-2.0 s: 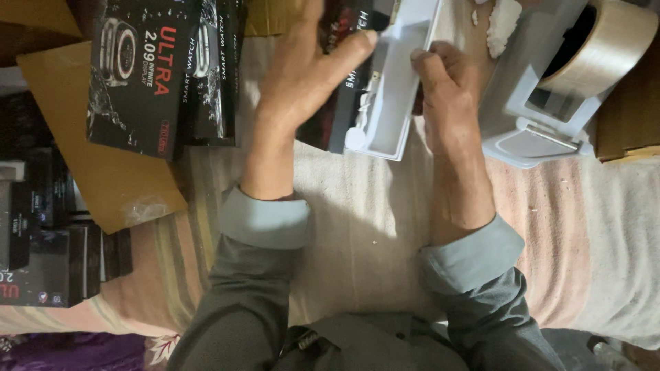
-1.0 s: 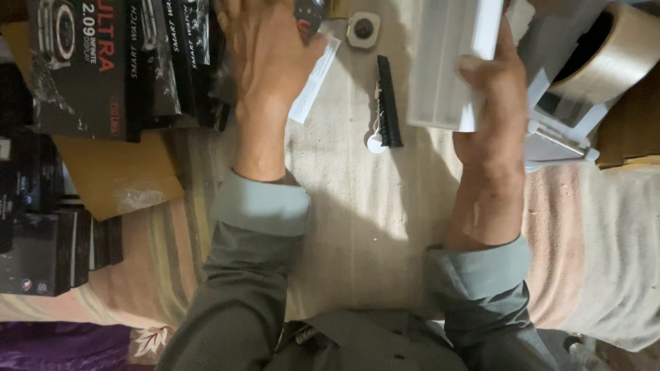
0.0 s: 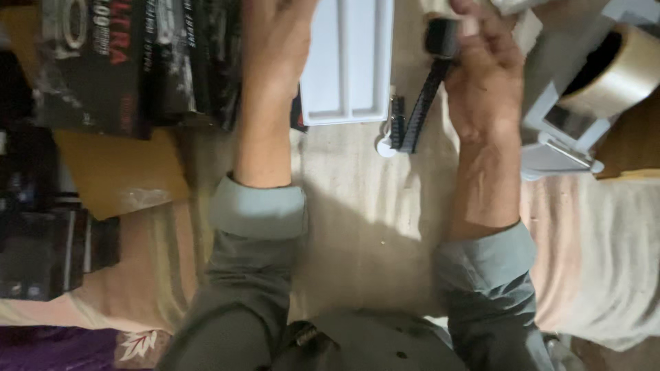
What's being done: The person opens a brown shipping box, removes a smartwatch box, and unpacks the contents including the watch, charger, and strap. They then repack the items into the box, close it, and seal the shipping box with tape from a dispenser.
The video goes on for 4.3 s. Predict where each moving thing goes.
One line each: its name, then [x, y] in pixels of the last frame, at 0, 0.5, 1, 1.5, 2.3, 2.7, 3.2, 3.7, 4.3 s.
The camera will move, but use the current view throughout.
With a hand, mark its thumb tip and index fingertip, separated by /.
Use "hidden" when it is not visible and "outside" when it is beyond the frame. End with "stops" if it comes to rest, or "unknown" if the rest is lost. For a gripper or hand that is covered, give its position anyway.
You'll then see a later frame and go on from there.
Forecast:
white plastic box tray: [346, 52] [370, 62] [375, 50] [385, 41] [379, 38] [387, 40] [442, 115] [448, 96] [443, 106]
smartwatch body: [441, 37] [464, 26] [499, 25] [565, 70] [479, 56] [463, 42] [525, 29] [480, 39] [484, 35]
left hand: outside [354, 9]/outside [362, 4]/outside [374, 4]/outside [368, 2]/outside [372, 9]/outside [453, 79]/[443, 50] [448, 67]/[439, 52] [445, 66]/[437, 48]
right hand: [457, 25]/[452, 1] [553, 17]/[486, 14] [565, 31]/outside [586, 40]/[549, 11] [478, 33]/[466, 37] [434, 59]/[459, 23] [514, 35]/[536, 1] [502, 34]/[517, 13] [450, 38]/[498, 20]

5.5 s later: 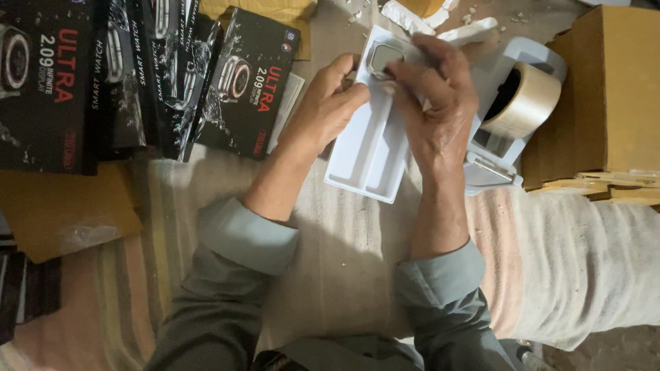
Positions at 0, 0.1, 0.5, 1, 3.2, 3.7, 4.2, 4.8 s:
white plastic box tray: [379, 115] [377, 116] [390, 113] [379, 107] [342, 102] [315, 96] [290, 89] [335, 89]
smartwatch body: [386, 60] [392, 57] [389, 56] [379, 46] hidden hidden hidden hidden
black ribbed watch strap: hidden hidden hidden hidden [355, 103] [327, 94] [303, 86] [349, 92]
black watch strap with buckle: hidden hidden hidden hidden hidden [339, 145] [384, 73] [363, 75]
left hand: [364, 92]/[374, 74] [367, 91]/[377, 72] [382, 82]/[377, 72] [360, 58]/[352, 62] [315, 51]/[314, 63] unknown
right hand: [391, 88]/[399, 61] [397, 84]/[416, 54] [399, 80]/[423, 57] [421, 72]/[444, 48] [361, 107]/[369, 109] [358, 131]/[344, 115] [381, 92]/[393, 85] [374, 93]/[378, 98]

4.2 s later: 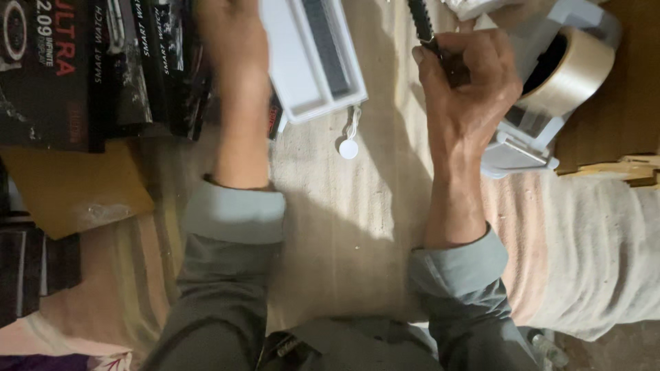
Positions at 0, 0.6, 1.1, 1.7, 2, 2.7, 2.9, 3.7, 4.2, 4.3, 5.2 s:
white plastic box tray: [309, 46] [363, 48] [359, 44] [364, 42] [360, 43] hidden hidden [372, 48] [399, 41] [398, 38] [376, 50]
black ribbed watch strap: [326, 43] [383, 52] [379, 54] [386, 71] [390, 95] hidden hidden hidden hidden hidden hidden
black watch strap with buckle: [425, 29] [401, 31] [383, 39] [388, 33] [385, 52] hidden hidden [384, 101] [416, 42] [415, 36] [391, 51]
white charging cable: [351, 136] [351, 136] [351, 136] [351, 136] [351, 136] [366, 123] [403, 114] [384, 79] [370, 55] [371, 58] [356, 63]
left hand: outside outside/[326, 0] outside outside/[319, 9] outside/[311, 1] unknown
right hand: [419, 53]/[435, 45] [412, 55]/[417, 61] [393, 63]/[428, 38] [421, 51]/[419, 58] [431, 47]/[429, 60] [361, 92]/[374, 90] [413, 70]/[423, 75] [397, 98]/[416, 128] [369, 94]/[376, 90] [370, 91]/[374, 85] [371, 86]/[393, 80]

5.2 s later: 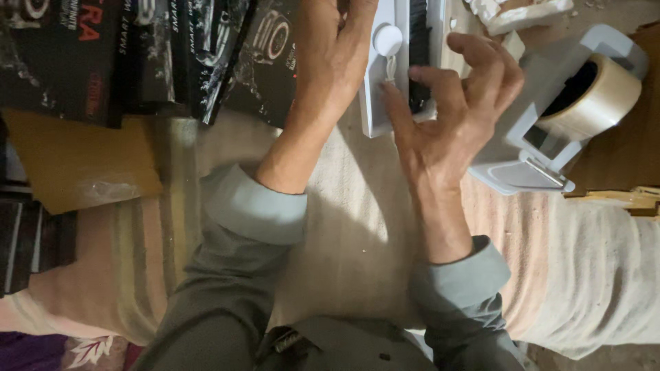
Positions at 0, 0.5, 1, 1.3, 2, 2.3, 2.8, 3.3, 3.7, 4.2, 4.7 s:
black ULTRA smartwatch box lid: [273, 54] [273, 54] [273, 54] [273, 54] [273, 54] [273, 54] [306, 49] [391, 166] stops
white plastic box tray: [404, 54] [418, 56] [418, 57] [413, 59] [416, 71] [441, 73] [473, 61] [497, 67] [476, 68] [434, 80] [427, 78]
smartwatch body: hidden hidden hidden hidden [405, 4] [440, 7] hidden hidden hidden hidden hidden
black watch strap with buckle: [419, 57] [435, 54] [435, 56] [427, 50] [432, 100] [449, 105] [464, 87] [488, 94] [474, 96] [444, 104] [439, 111]
white charging cable: [390, 64] [407, 60] [412, 57] [403, 79] [397, 96] [412, 93] [438, 64] [478, 68] [460, 73] [427, 110] [407, 119]
white paper manual: [302, 105] [302, 105] [302, 105] [302, 105] [302, 105] [302, 105] [302, 105] [333, 50] [347, 25] [453, 45] [459, 55]
left hand: outside/[358, 11] outside/[373, 22] outside/[375, 18] outside/[370, 12] outside/[386, 20] [387, 11]/[370, 12] [321, 55]/outside [358, 78]/[319, 44] [333, 42]/[335, 22] [424, 78]/[436, 67] [421, 59]/outside
right hand: [396, 89]/[419, 85] [408, 82]/[421, 81] [413, 76]/[425, 81] [420, 68]/[431, 76] [464, 62]/[468, 50] [479, 63]/[463, 68] [516, 50]/[500, 55] [548, 54]/[526, 42] [526, 52]/[512, 69] [489, 47]/[480, 22] [478, 49]/[471, 56]

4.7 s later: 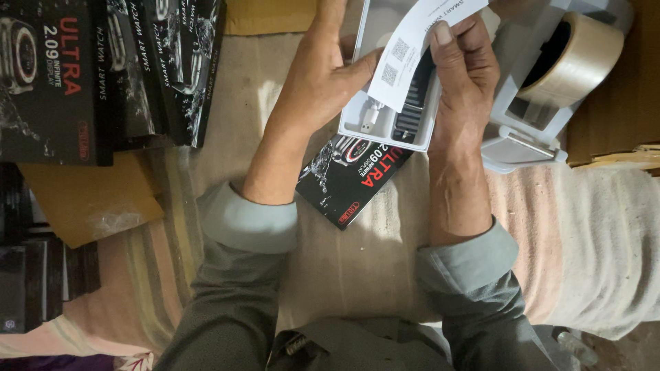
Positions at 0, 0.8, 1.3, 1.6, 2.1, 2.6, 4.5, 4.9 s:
black ULTRA smartwatch box lid: [357, 167] [357, 167] [357, 167] [357, 167] [357, 167] [357, 167] [433, 75] [401, 66]
white plastic box tray: [397, 70] [386, 80] [386, 82] [381, 79] [394, 65] [402, 65] [310, 42] [342, 113]
black watch strap with buckle: [414, 101] [394, 106] [390, 109] [380, 115] [398, 100] [417, 83] [334, 45] hidden
white charging cable: [371, 115] [370, 89] [366, 94] [359, 97] [382, 112] hidden hidden hidden
white paper manual: [418, 43] [453, 20] [437, 32] [412, 65] [401, 64] [390, 72] [298, 46] hidden
left hand: [389, 52]/outside [379, 28]/[387, 39] [387, 45]/[383, 49] [381, 45]/[371, 50] [389, 26]/outside [399, 32]/outside outside/[273, 7] [359, 13]/[369, 15]
right hand: [442, 33]/[437, 41] [476, 26]/[472, 34] [470, 26]/outside [443, 57]/[446, 48] [424, 56]/[439, 59] [438, 48]/[431, 62] [478, 48]/[466, 44] [462, 38]/[445, 22]

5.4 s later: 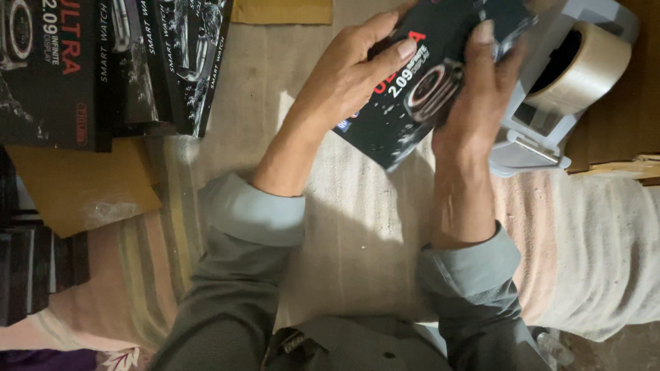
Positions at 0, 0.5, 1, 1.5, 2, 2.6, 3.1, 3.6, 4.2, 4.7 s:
black ULTRA smartwatch box lid: [425, 72] [387, 109] [380, 82] [376, 65] [353, 75] [332, 84] [334, 84] [374, 100] [374, 100] hidden
brown cardboard shipping box: hidden hidden hidden hidden hidden hidden hidden outside outside [449, 69]
left hand: [412, 41]/[419, 18] [416, 33]/[406, 6] outside [377, 92]/outside [338, 116]/[364, 50] outside outside [402, 41]/outside [351, 36]/outside [454, 166]/outside
right hand: [487, 32]/[512, 1] [456, 36]/[448, 40] [363, 80]/[369, 59] [441, 38]/[458, 22] [399, 71]/[427, 31] [367, 81]/[404, 49] [376, 75]/[417, 37] [440, 108]/[522, 4] [550, 29]/[511, 22] [413, 61]/[407, 41]

